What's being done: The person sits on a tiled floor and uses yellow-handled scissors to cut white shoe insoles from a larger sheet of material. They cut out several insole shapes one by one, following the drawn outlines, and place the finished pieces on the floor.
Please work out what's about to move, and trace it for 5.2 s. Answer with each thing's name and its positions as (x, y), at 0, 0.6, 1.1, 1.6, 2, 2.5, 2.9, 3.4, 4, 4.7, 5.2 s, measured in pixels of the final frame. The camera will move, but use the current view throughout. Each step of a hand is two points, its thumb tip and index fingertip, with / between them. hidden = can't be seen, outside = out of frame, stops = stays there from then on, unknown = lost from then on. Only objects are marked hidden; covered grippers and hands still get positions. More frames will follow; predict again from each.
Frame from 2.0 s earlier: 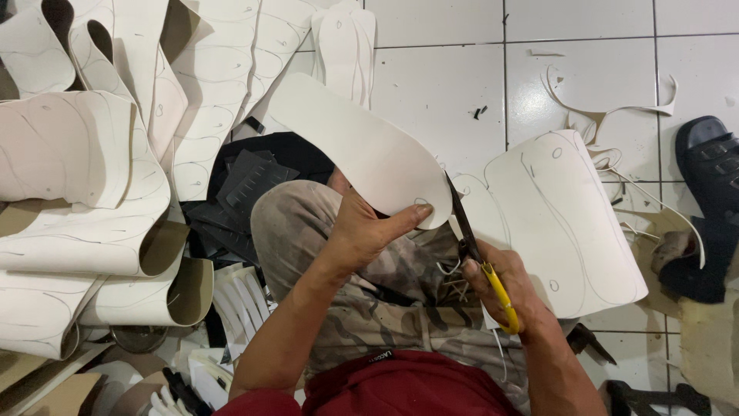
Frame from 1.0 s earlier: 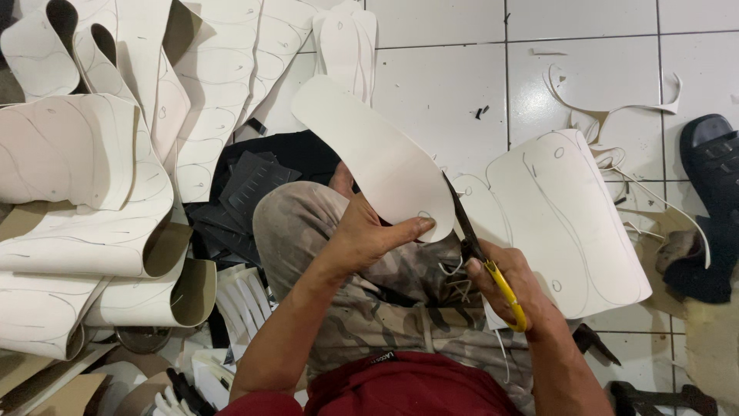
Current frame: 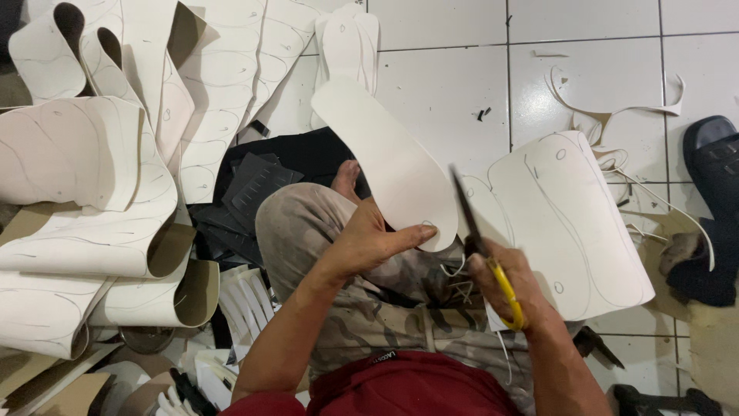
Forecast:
yellow-handled scissors: (480, 247) (582, 213) (591, 201) (604, 194) (624, 192) (641, 209) (645, 209) (645, 206) (585, 292) (548, 341) (538, 342)
white insole: (389, 162) (389, 122) (361, 63) stops
white sheet with drawn outlines: (559, 228) (559, 228) (559, 228) (559, 228) (559, 228) (559, 228) (559, 228) (559, 228) (550, 206) (562, 201) (560, 203)
thin white offcut strip: hidden (415, 175) (415, 175) (415, 175) (428, 158) (501, 128) (570, 99) (547, 101) stops
left hand: (435, 237)/(437, 218) (382, 182)/(369, 131) (364, 176)/(354, 154) (404, 208)/(402, 167) (439, 206)/(438, 161) (525, 161)/(522, 152) (559, 90)/(575, 61) (479, 262)/(472, 266) (506, 244)/(509, 203) (536, 255)/(534, 214) (531, 264)/(529, 224)
right hand: (477, 268)/(467, 267) (583, 223)/(553, 241) (582, 216)/(563, 234) (583, 220)/(580, 232) (606, 223)/(597, 228) (627, 236)/(615, 240) (629, 230)/(618, 234) (616, 225)/(605, 230) (573, 305)/(555, 319) (540, 356)/(519, 348) (526, 351)/(532, 382)

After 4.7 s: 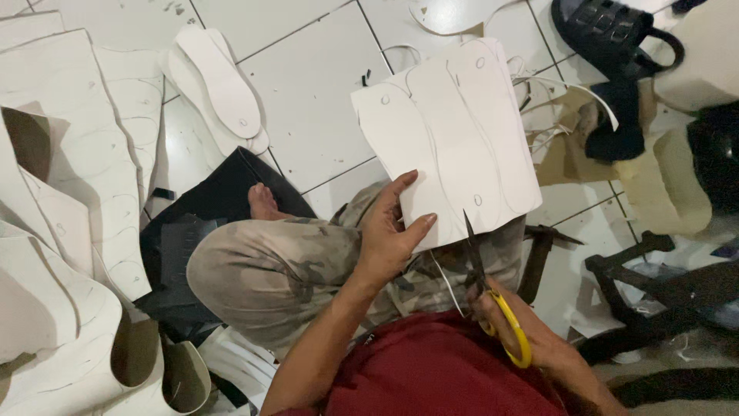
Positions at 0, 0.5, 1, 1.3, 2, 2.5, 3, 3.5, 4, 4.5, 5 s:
yellow-handled scissors: (484, 283) (480, 284) (479, 279) (473, 276) (469, 274) (466, 246) (459, 236) (449, 221) (425, 206) (389, 220) (379, 250)
white insole: hidden hidden hidden hidden hidden hidden hidden hidden (389, 227) (308, 211) (223, 178)
white sheet with drawn outlines: (450, 144) (449, 148) (453, 166) (451, 166) (455, 172) (451, 171) (452, 169) (448, 165) (414, 164) stops
left hand: (432, 221)/(417, 181) (435, 227)/(418, 191) (427, 231)/(415, 191) (426, 234)/(414, 193) (412, 220)/(408, 193) (414, 226)/(396, 183) (392, 203)/(369, 165) (393, 213)/(366, 168) (393, 231)/(371, 183) (310, 220)/(302, 204) (301, 226)/(252, 189)
right hand: (478, 304)/(466, 298) (472, 299)/(488, 322) (468, 298)/(471, 301) (466, 293)/(484, 314) (456, 283)/(461, 313) (463, 267)/(452, 292) (454, 264)/(465, 285) (453, 232)/(459, 259) (421, 217)/(435, 238) (382, 253)/(380, 249) (380, 277)/(359, 252)

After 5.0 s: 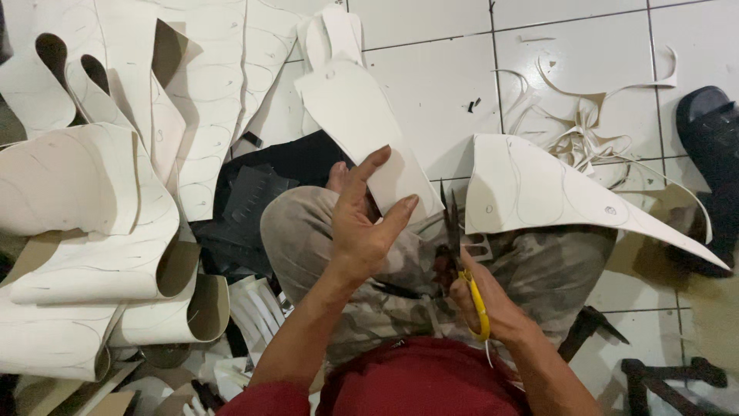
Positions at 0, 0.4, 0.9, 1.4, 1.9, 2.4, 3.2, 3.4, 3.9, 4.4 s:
yellow-handled scissors: (457, 261) (460, 263) (463, 261) (458, 261) (465, 258) (468, 257) (468, 258) (474, 251) (471, 249) (479, 238)
white insole: (367, 141) (393, 157) (391, 149) (384, 139) (398, 150) (406, 167) (411, 186) (430, 205) (427, 207) (439, 224)
left hand: (414, 209)/(387, 160) (431, 214)/(403, 162) (431, 216)/(406, 163) (418, 207)/(398, 155) (428, 216)/(413, 164) (424, 214)/(413, 162) (417, 199)/(401, 147) (432, 211)/(419, 159) (439, 222)/(432, 171) (443, 236)/(442, 187)
right hand: (454, 285)/(433, 257) (459, 287)/(439, 265) (461, 280)/(445, 279) (451, 285)/(441, 273) (455, 274)/(443, 262) (454, 280)/(440, 261) (454, 285)/(439, 263) (459, 302)/(447, 241) (460, 271)/(444, 252) (474, 254)/(454, 235)

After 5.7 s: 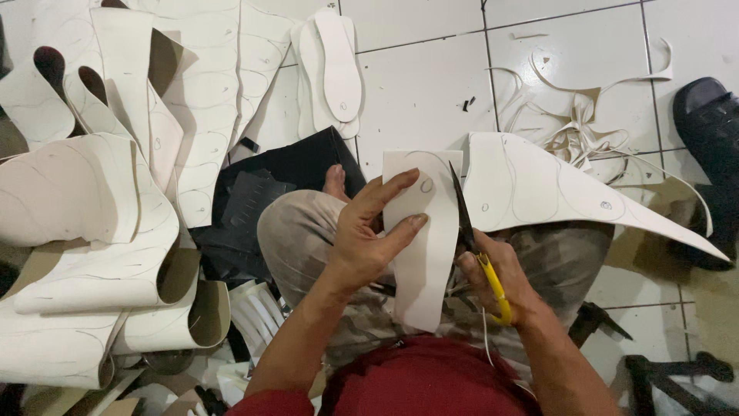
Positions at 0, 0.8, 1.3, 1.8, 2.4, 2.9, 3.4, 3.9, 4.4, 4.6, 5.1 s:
yellow-handled scissors: (472, 240) (476, 236) (478, 240) (483, 235) (468, 235) (475, 230) (480, 234) (478, 236) (456, 238) (464, 233) (467, 236)
white insole: (424, 237) (418, 255) (396, 257) (397, 231) (355, 217) (356, 212) (347, 198) (344, 147) (360, 141) (369, 144) (371, 136)
left hand: (429, 225)/(418, 181) (427, 242)/(432, 194) (408, 250)/(422, 207) (354, 197)/(381, 158) (420, 233)/(419, 194) (426, 218)/(435, 196) (428, 207)/(432, 225) (402, 200)/(383, 173) (425, 194)/(383, 152) (434, 207)/(401, 167) (430, 207)/(402, 159)
right hand: (470, 262)/(454, 258) (475, 254)/(464, 256) (482, 263)/(481, 268) (482, 254)/(468, 270) (464, 252)/(446, 251) (475, 248)/(453, 250) (479, 254)/(468, 263) (475, 255)/(467, 262) (452, 254)/(438, 266) (450, 252)/(450, 231) (463, 253)/(452, 261)

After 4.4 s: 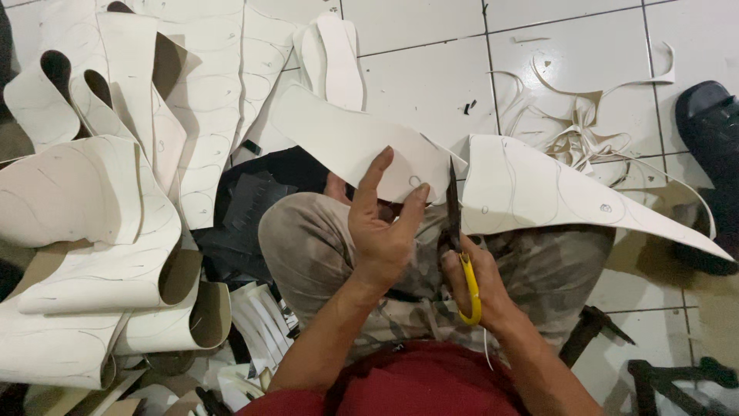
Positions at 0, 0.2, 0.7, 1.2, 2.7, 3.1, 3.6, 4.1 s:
yellow-handled scissors: (456, 240) (464, 235) (467, 239) (468, 248) (466, 241) (471, 248) (466, 250) (470, 257)
white insole: (360, 144) (369, 147) (371, 139) (372, 137) (397, 147) (398, 153) (411, 187) (413, 193)
left hand: (425, 197)/(382, 155) (433, 209)/(401, 170) (429, 210)/(401, 162) (417, 203)/(391, 156) (416, 216)/(398, 165) (405, 213)/(391, 167) (407, 201)/(396, 151) (419, 215)/(406, 166)
right hand: (452, 257)/(438, 269) (450, 254)/(450, 234) (463, 256)/(452, 263) (465, 264)/(454, 265) (455, 262)/(451, 255) (465, 266)/(459, 263) (459, 275)/(443, 253) (455, 278)/(440, 270)

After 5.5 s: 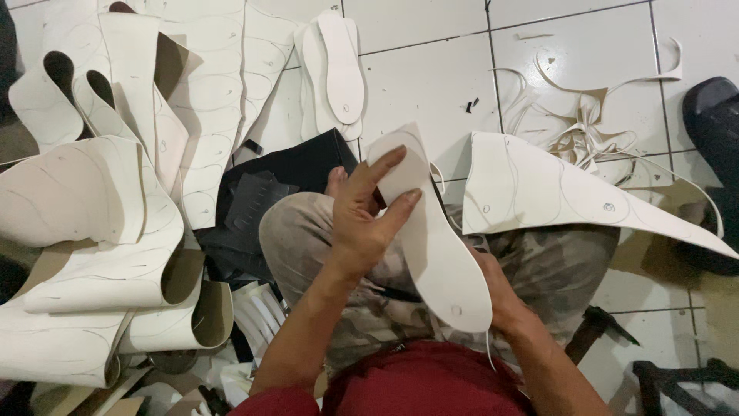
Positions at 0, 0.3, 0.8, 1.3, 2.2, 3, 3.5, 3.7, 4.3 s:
yellow-handled scissors: (443, 202) (458, 213) (465, 245) (476, 234) (478, 241) (459, 236) (465, 234) (466, 235) (454, 237)
white insole: (428, 231) (445, 254) (435, 249) (435, 253) (395, 257) (351, 234) (357, 230) (353, 226) (365, 178)
left hand: (421, 206)/(408, 164) (437, 220)/(424, 176) (435, 223)/(430, 185) (446, 238)/(446, 198) (415, 244)/(427, 210) (431, 220)/(445, 202) (436, 214)/(438, 192) (433, 208)/(432, 185) (429, 197)/(415, 174)
right hand: (450, 284)/(440, 249) (451, 273)/(442, 241) (453, 268)/(442, 250) (467, 247)/(448, 243) (478, 266)/(477, 267) (442, 257)/(443, 240) (463, 250)/(448, 257) (463, 253)/(450, 261) (451, 260)/(438, 258)

